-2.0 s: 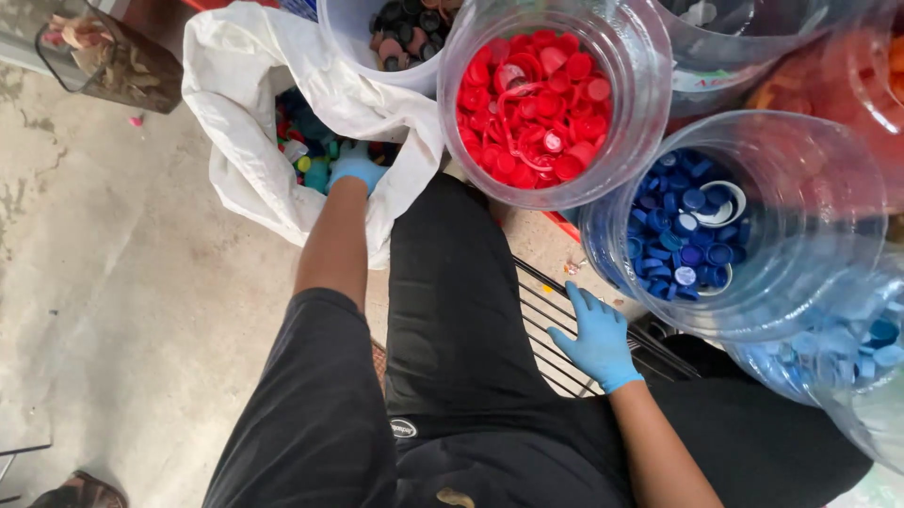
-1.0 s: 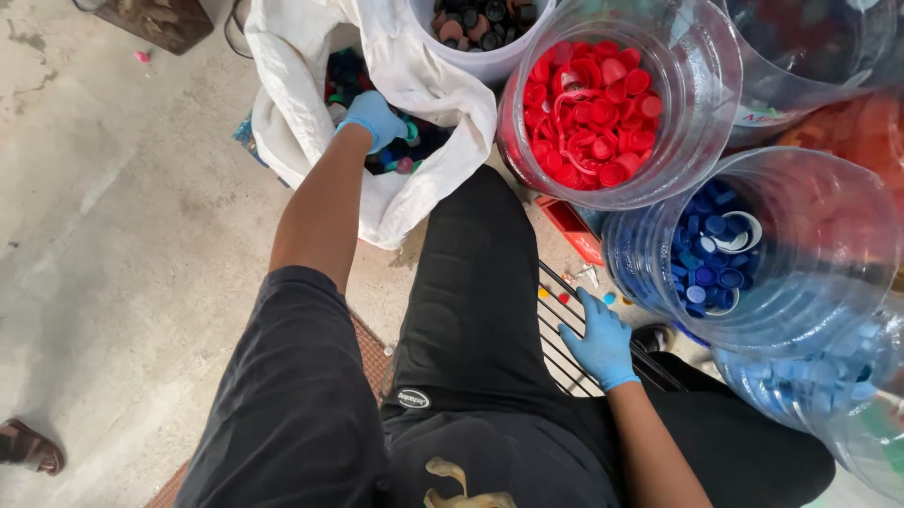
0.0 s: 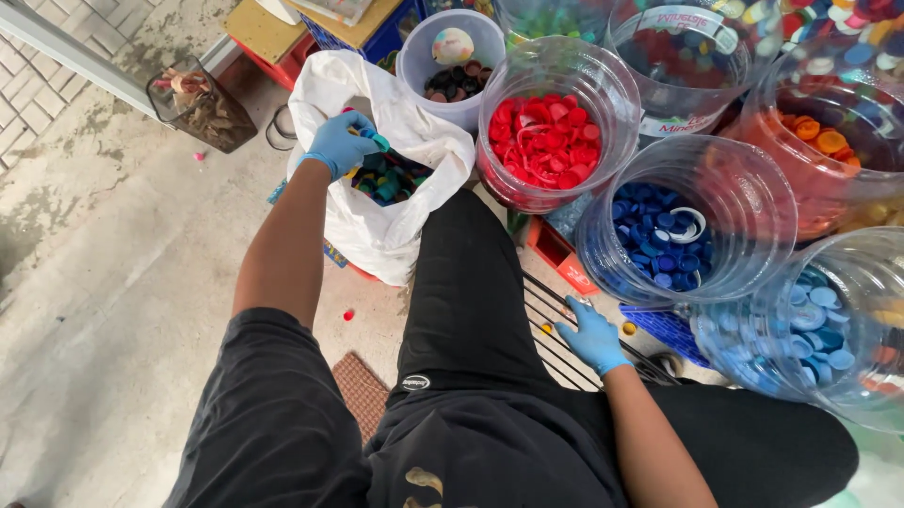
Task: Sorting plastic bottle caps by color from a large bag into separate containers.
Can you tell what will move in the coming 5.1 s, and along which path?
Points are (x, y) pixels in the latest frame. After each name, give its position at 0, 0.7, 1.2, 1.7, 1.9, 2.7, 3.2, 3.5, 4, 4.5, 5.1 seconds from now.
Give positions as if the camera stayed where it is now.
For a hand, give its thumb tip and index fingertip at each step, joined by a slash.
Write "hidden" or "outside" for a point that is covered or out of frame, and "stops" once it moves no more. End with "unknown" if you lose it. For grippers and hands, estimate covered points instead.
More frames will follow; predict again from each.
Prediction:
handful of mixed bottle caps: (373, 140) (374, 152) (380, 159) (369, 155) (368, 152) (370, 151) (376, 157) (377, 163) (385, 174) (433, 207) (596, 322)
red bottle cap: hidden hidden hidden hidden hidden hidden hidden (379, 156) (385, 162) (464, 220) (605, 322)
left hand: (379, 148)/(374, 135) (382, 163)/(382, 144) (391, 166)/(388, 151) (381, 142)/(372, 139) (378, 136)/(368, 134) (376, 136)/(367, 132) (382, 141)/(377, 138) (374, 138)/(386, 142) (383, 147)/(394, 149) (454, 192)/(463, 184) (609, 335)/(638, 299)
right hand: (556, 323)/(566, 297) (557, 321)/(567, 300) (557, 322)/(567, 301) (558, 321)/(568, 300) (559, 323)/(569, 301) (562, 325)/(571, 302) (560, 323)/(571, 299) (561, 323)/(571, 299) (563, 323)/(571, 300) (534, 291)/(525, 268) (632, 324)/(643, 275)

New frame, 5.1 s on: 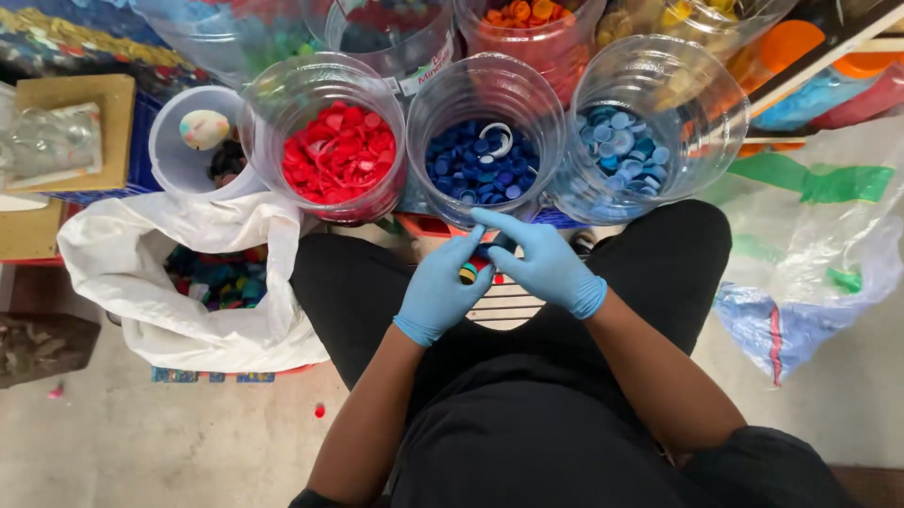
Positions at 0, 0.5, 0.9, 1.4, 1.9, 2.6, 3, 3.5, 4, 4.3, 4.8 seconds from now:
handful of mixed bottle caps: (473, 267) (463, 265) (471, 269) (458, 283) (432, 301) (396, 313) (371, 312) (432, 316) (449, 312) (449, 298) (441, 304)
red bottle cap: (479, 261) (466, 251) (481, 255) (464, 261) (438, 283) (381, 226) hidden hidden hidden hidden hidden
teal bottle cap: hidden hidden hidden hidden hidden hidden hidden hidden (451, 305) (448, 287) (436, 279)
left hand: (490, 268)/(488, 225) (466, 227)/(489, 221) (485, 232)/(485, 215) (477, 274)/(468, 233) (448, 288)/(447, 257) (398, 284)/(401, 258) (372, 290)/(368, 262) (436, 288)/(446, 270) (442, 266)/(476, 280) (429, 255)/(476, 267) (429, 256)/(455, 271)
right hand: (491, 249)/(468, 207) (516, 191)/(522, 116) (472, 270)/(474, 250) (463, 258)/(460, 254) (433, 298)/(422, 275) (381, 232)/(372, 222) (351, 224)/(328, 189) (445, 280)/(431, 267) (661, 150)/(705, 108) (509, 252)/(497, 216) (434, 296)/(420, 268)

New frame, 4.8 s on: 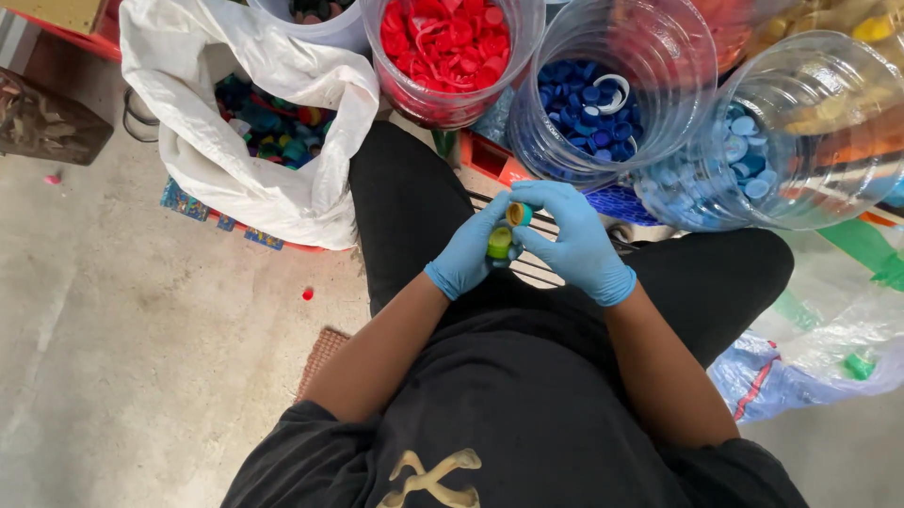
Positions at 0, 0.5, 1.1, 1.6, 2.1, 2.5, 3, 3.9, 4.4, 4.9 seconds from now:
handful of mixed bottle caps: (500, 241) (503, 243) (486, 242) (489, 232) (428, 199) (431, 176) (466, 198) (472, 242) (482, 235) (468, 234)
teal bottle cap: (518, 214) (531, 210) outside outside hidden hidden hidden hidden hidden hidden
yellow-green bottle cap: (500, 237) (504, 239) (488, 238) (490, 226) (425, 185) (427, 157) (491, 150) (822, 4) (789, 14) (604, 19)
lime green bottle cap: (497, 250) (499, 253) (483, 251) (488, 239) (430, 213) (431, 195) (466, 199) (471, 244) (482, 237) (467, 235)
left hand: (511, 188)/(527, 214) (513, 195)/(535, 208) (496, 198)/(524, 210) (496, 199)/(517, 200) (431, 180)/(445, 163) (442, 157)/(428, 125) (467, 151)/(482, 138) (499, 205)/(510, 205) (508, 206)/(518, 198) (489, 203)/(497, 190)
right hand: (508, 230)/(509, 196) (518, 224)/(525, 189) outside outside outside (419, 149)/(401, 135) (486, 131)/(470, 132) (830, 3)/outside (800, 8)/outside (610, 17)/outside

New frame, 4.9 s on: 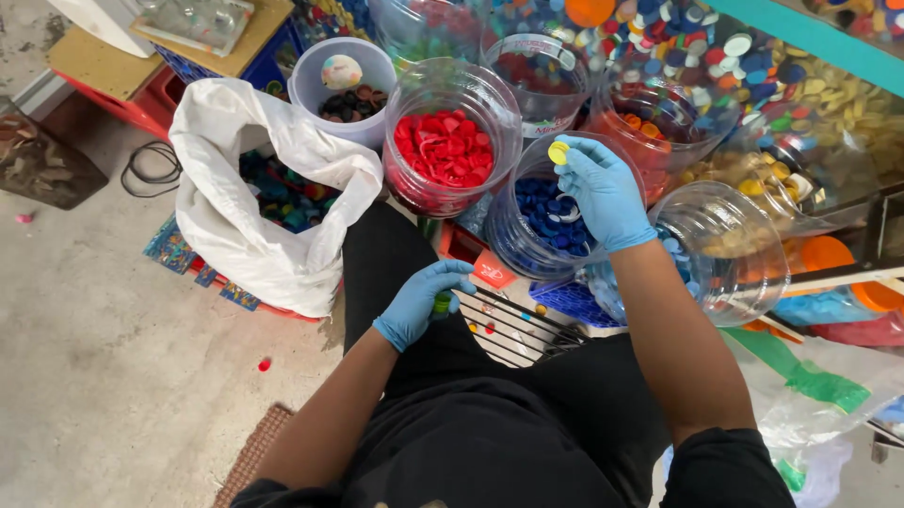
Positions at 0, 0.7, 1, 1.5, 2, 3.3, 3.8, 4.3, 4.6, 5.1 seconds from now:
handful of mixed bottle caps: (444, 302) (425, 295) (397, 281) (409, 260) hidden hidden hidden hidden hidden hidden
yellow-green bottle cap: (559, 152) (460, 188) hidden hidden hidden hidden hidden hidden hidden hidden
small white bottle cap: hidden hidden hidden (421, 219) (531, 69) hidden hidden hidden hidden hidden
lime green bottle cap: (442, 303) (426, 298) (396, 284) (408, 263) (416, 239) (433, 96) hidden hidden hidden hidden
left hand: (464, 277)/(471, 268) (446, 257)/(453, 255) (408, 243)/(419, 240) (409, 219)/(424, 223) (418, 237)/(426, 221) (361, 217)/(371, 204) (330, 223)/(335, 212) (296, 189)/(288, 175) (247, 218)/(231, 201) (303, 217)/(316, 221)
right hand: (563, 151)/(564, 138) (462, 181)/(454, 168) (472, 35)/(457, 33) (419, 224)/(404, 212) (528, 79)/(527, 74) (442, 95)/(437, 92) unknown

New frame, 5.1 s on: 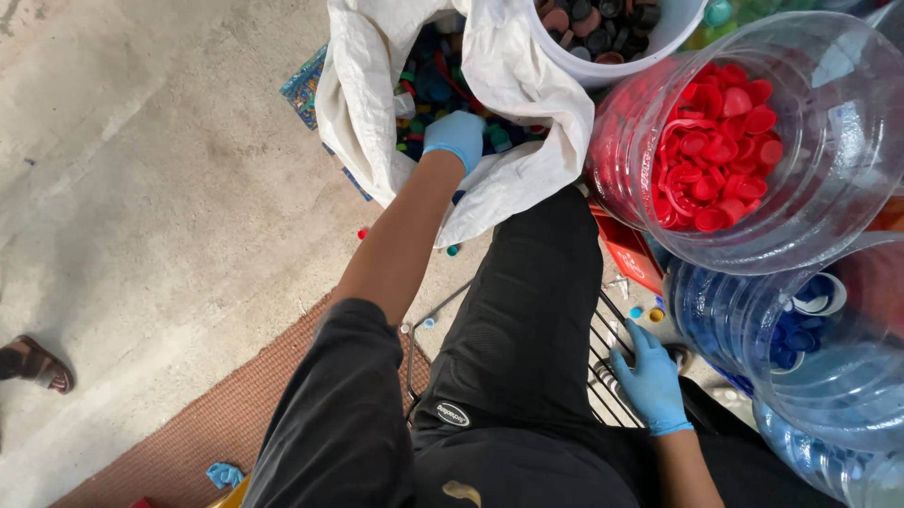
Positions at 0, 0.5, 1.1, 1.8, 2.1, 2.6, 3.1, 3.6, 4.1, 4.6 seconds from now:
white woven sack of caps: (449, 106) (449, 106) (449, 106) (449, 106) (449, 106) (449, 106) (449, 106) (449, 106) (401, 115) (388, 116)
left hand: (460, 142)/(473, 149) (480, 187)/(481, 167) (464, 137)/(452, 110) (488, 172)/(469, 141) (480, 180)/(465, 155) (378, 87)/(378, 73) (537, 144)/(507, 119) (409, 90)/(406, 57) (367, 137)/(342, 107) (320, 43)/(332, 66)
right hand: (614, 351)/(629, 319) (609, 340)/(622, 310) (608, 339)/(622, 313) (610, 340)/(625, 314) (611, 340)/(625, 314) (614, 339)/(627, 313) (616, 339)/(628, 312) (583, 307)/(566, 290) (478, 70)/(499, 67) (438, 172)/(420, 126)

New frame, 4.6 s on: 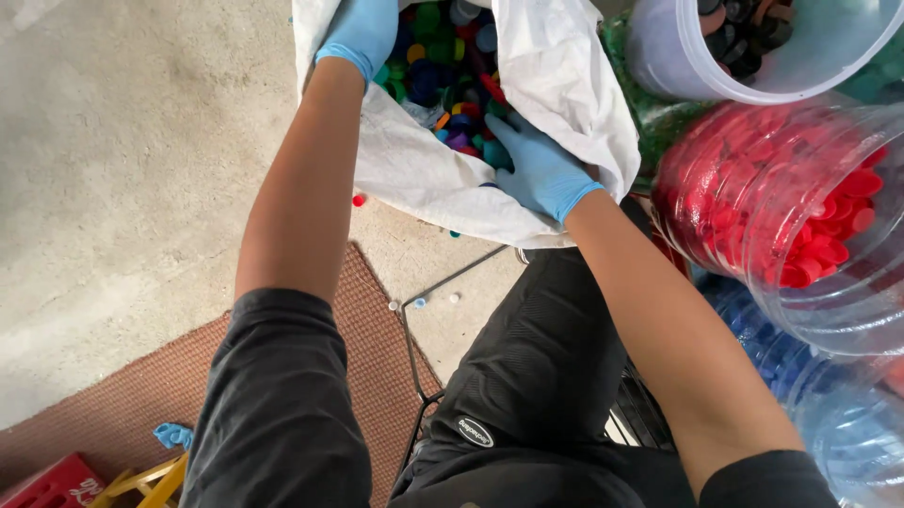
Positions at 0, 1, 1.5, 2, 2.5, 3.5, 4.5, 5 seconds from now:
white woven sack of caps: (463, 96) (481, 128) (483, 136) (492, 145) stops
left hand: outside/(406, 16) (447, 179)/(426, 119) (405, 134)/(393, 106) (436, 170)/(444, 146) (401, 148)/(409, 122) (480, 158)/(445, 91) (434, 155)/(443, 158) (432, 155)/(444, 138)
right hand: (501, 168)/(486, 107) (512, 128)/(517, 76) (512, 144)/(519, 113) (456, 193)/(456, 188) (519, 134)/(546, 121) (498, 202)/(477, 186) (527, 145)/(531, 120) (508, 182)/(490, 131)

